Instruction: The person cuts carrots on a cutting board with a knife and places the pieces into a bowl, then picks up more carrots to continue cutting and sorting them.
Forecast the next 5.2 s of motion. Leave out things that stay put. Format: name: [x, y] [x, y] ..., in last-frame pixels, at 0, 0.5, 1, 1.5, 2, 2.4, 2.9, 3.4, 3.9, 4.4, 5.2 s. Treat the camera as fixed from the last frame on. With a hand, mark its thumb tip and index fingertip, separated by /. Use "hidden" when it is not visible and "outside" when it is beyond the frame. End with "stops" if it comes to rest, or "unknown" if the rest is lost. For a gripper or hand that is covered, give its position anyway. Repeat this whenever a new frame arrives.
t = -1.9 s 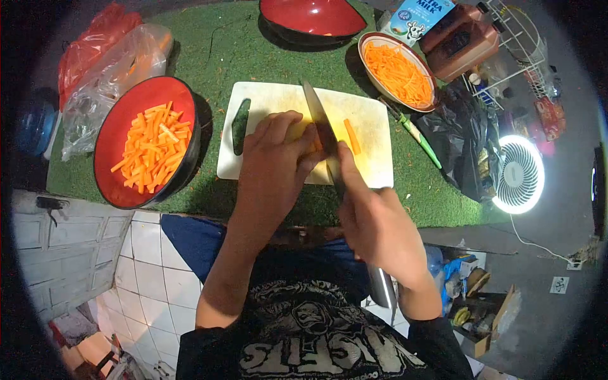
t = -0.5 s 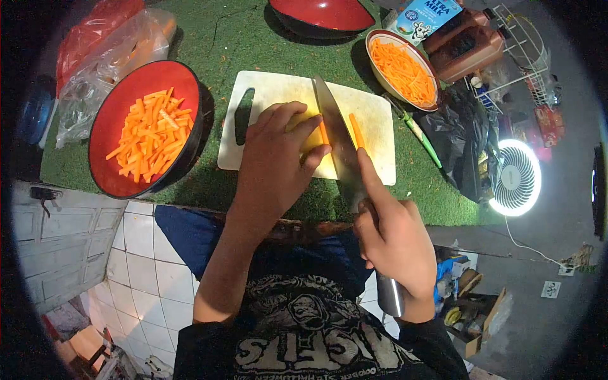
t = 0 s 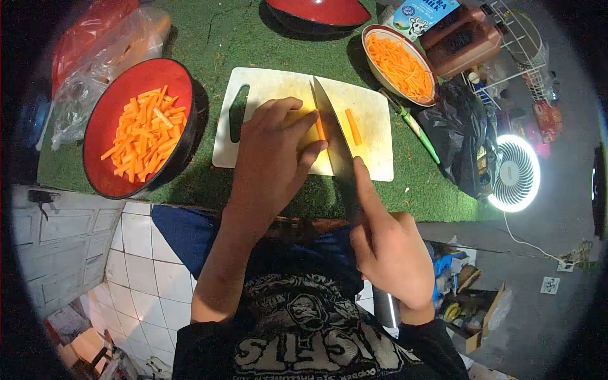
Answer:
large steel chef's knife: [345, 176] [335, 170] [340, 168] [370, 219] [407, 192] [390, 168] [282, 150] [200, 136] [335, 88] [464, 145] [377, 150]
carrot stick: [320, 127] [324, 127] [323, 118] [319, 123] [333, 112] [296, 126] [86, 145] hidden hidden hidden hidden
thin carrot slice: hidden hidden hidden hidden [401, 143] [373, 103] [223, 75] [92, 83] hidden hidden hidden
carrot stick: [353, 126] [353, 126] [353, 126] [353, 126] [353, 126] [353, 126] [353, 126] [353, 126] [354, 131] [355, 136] [335, 136]
left hand: [319, 145]/[310, 118] [313, 144]/[310, 114] [318, 140]/[319, 118] [317, 142]/[314, 118] [328, 131]/[329, 121] [284, 137]/[284, 115] [96, 137]/[92, 125] [85, 169]/[117, 77] [102, 130]/[106, 105] [342, 139]/[351, 130] [344, 148]/[344, 119]
right hand: [361, 227]/[360, 157] [338, 235]/[354, 161] [349, 213]/[348, 164] [381, 298]/[391, 232] [401, 253]/[414, 200] [389, 231]/[384, 181] [308, 234]/[276, 176] [256, 203]/[184, 155] [359, 175]/[339, 104] [460, 172]/[469, 129] [369, 197]/[393, 140]

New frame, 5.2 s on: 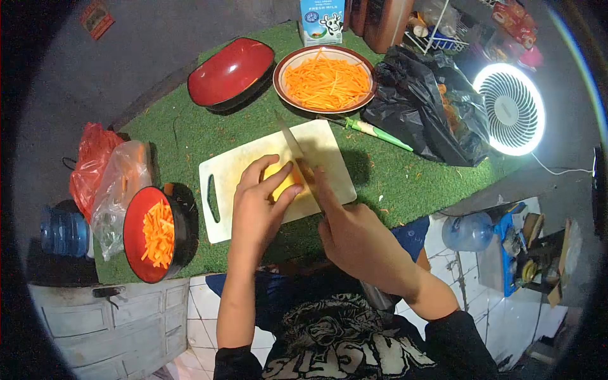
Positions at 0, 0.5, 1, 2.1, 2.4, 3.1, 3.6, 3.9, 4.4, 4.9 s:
large steel chef's knife: [313, 185] [307, 186] [295, 175] [292, 193] [293, 177] [293, 185] [293, 188] [289, 179] [323, 235] [381, 240]
left hand: [297, 191]/[288, 166] [295, 192]/[289, 171] [293, 194]/[289, 173] [293, 192]/[286, 174] [293, 192]/[286, 175] [292, 196]/[284, 179] [289, 192]/[284, 175] [285, 193]/[281, 178] [297, 192]/[289, 173] [283, 185]/[290, 169]
right hand: [326, 227]/[324, 169] [321, 239]/[320, 179] [304, 205]/[303, 152] [309, 226]/[291, 170] [302, 199]/[296, 149] [303, 210]/[300, 159] [304, 213]/[293, 162] [301, 202]/[289, 154] [350, 284]/[328, 225] [409, 289]/[394, 229]

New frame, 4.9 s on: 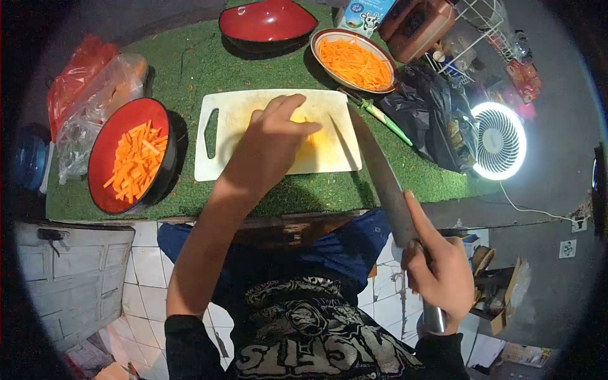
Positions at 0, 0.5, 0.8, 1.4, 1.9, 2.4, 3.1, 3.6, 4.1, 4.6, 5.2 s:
large steel chef's knife: [394, 204] [395, 177] [390, 179] [388, 176] [281, 136] [167, 142] [203, 133] [336, 88] [327, 52] [392, 32] [393, 42]
carrot stick: [311, 136] [318, 131] [278, 130] [178, 135] [104, 149] hidden hidden hidden hidden hidden hidden
thin carrot slice: hidden hidden hidden hidden [253, 106] [131, 128] [97, 111] [122, 125] hidden hidden hidden
carrot stick: [282, 40] [282, 40] [282, 40] [282, 40] [282, 40] [282, 40] [282, 40] [282, 40] [282, 40] [282, 39] outside
left hand: [298, 136]/[312, 123] [301, 133]/[305, 131] [302, 138]/[304, 132] [299, 122]/[298, 119] [99, 155]/[99, 142] [119, 153]/[130, 88] [90, 125]/[90, 118] [111, 142]/[114, 136] [122, 147]/[127, 135] [275, 41]/[275, 32] outside
right hand: [412, 257]/[409, 195] [409, 221]/[408, 168] [402, 222]/[404, 164] [403, 217]/[401, 166] [310, 191]/[274, 138] [216, 173]/[156, 160] [282, 194]/[214, 159] [356, 148]/[337, 98] [335, 83]/[334, 44] [389, 57]/[384, 44] [389, 64]/[389, 52]

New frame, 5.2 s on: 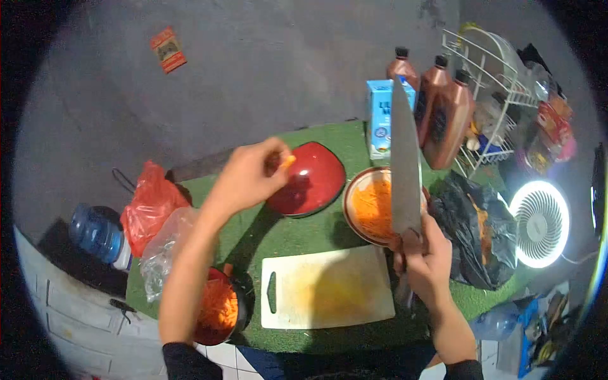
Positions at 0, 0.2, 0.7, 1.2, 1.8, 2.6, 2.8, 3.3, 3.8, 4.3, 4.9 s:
large steel chef's knife: [407, 201] [409, 207] [397, 217] [388, 224] [339, 304] [329, 309] [330, 310] [326, 310] [335, 313] [332, 312] [330, 306]
carrot stick: [288, 161] [333, 276] hidden hidden [318, 279] [320, 279] [320, 279] [321, 280] [323, 277] stops
left hand: [286, 171]/[284, 160] [322, 283]/[325, 272] [324, 294]/[326, 288] [315, 293]/[320, 280] [316, 291]/[309, 276] [322, 292]/[316, 275] [322, 292]/[316, 276] [317, 293]/[314, 275] [321, 292]/[312, 273] [324, 291]/[316, 273] [321, 291]/[319, 275]
right hand: [404, 233]/[405, 213] [408, 233]/[407, 214] [399, 233]/[394, 211] [390, 235]/[389, 204] [350, 327]/[343, 284] [337, 332]/[335, 290] [340, 333]/[335, 293] [339, 332]/[328, 292] [349, 334]/[338, 295] [345, 334]/[333, 296] [340, 337]/[335, 294]

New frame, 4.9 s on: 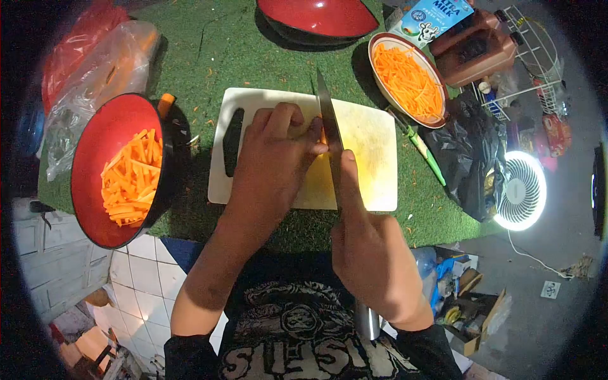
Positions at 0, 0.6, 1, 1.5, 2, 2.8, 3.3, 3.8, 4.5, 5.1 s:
large steel chef's knife: [338, 176] [335, 182] [334, 199] [381, 251] [377, 243] [380, 235] [358, 208] [353, 189] [367, 175] [352, 177]
left hand: [317, 150]/[318, 126] [312, 150]/[313, 132] [315, 145]/[321, 129] [318, 152]/[327, 127] [328, 151]/[325, 122] [323, 144]/[326, 114] [324, 145]/[325, 122] [317, 147]/[324, 124] [318, 144]/[320, 126] [321, 143]/[317, 129]
right hand: [342, 230]/[355, 157] [334, 224]/[336, 168] [330, 238]/[327, 182] [399, 286]/[397, 228] [381, 273]/[391, 215] [379, 267]/[395, 213] [350, 251]/[374, 190] [343, 245]/[352, 185] [364, 212]/[382, 144] [353, 221]/[365, 151]

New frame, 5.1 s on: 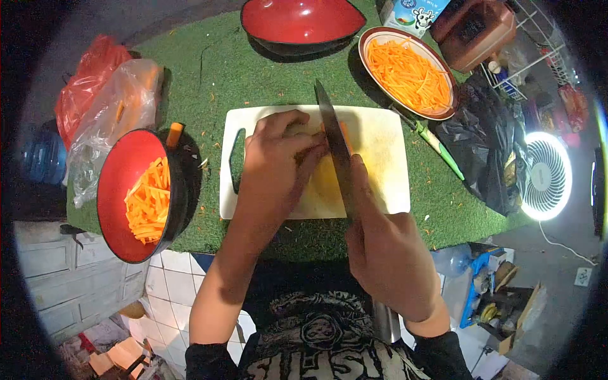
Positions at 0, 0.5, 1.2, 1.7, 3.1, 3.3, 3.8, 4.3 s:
large steel chef's knife: [348, 185] [338, 178] [414, 276] [424, 276] [419, 229] [421, 219] [393, 185] [377, 169]
carrot stick: [323, 133] [326, 136] [331, 144] [334, 143] [153, 153] hidden hidden hidden
left hand: [321, 152]/[316, 139] [317, 152]/[318, 137] [326, 134]/[343, 117] [324, 142]/[341, 123] [159, 178]/[153, 149] [330, 168]/[329, 146] [345, 153]/[336, 127] [349, 158]/[344, 129]
right hand: [356, 228]/[356, 157] [340, 221]/[357, 165] [420, 319]/[431, 260] [432, 303]/[440, 254] [435, 269]/[439, 215] [425, 245]/[437, 192] [391, 210]/[401, 153] [372, 210]/[385, 151]

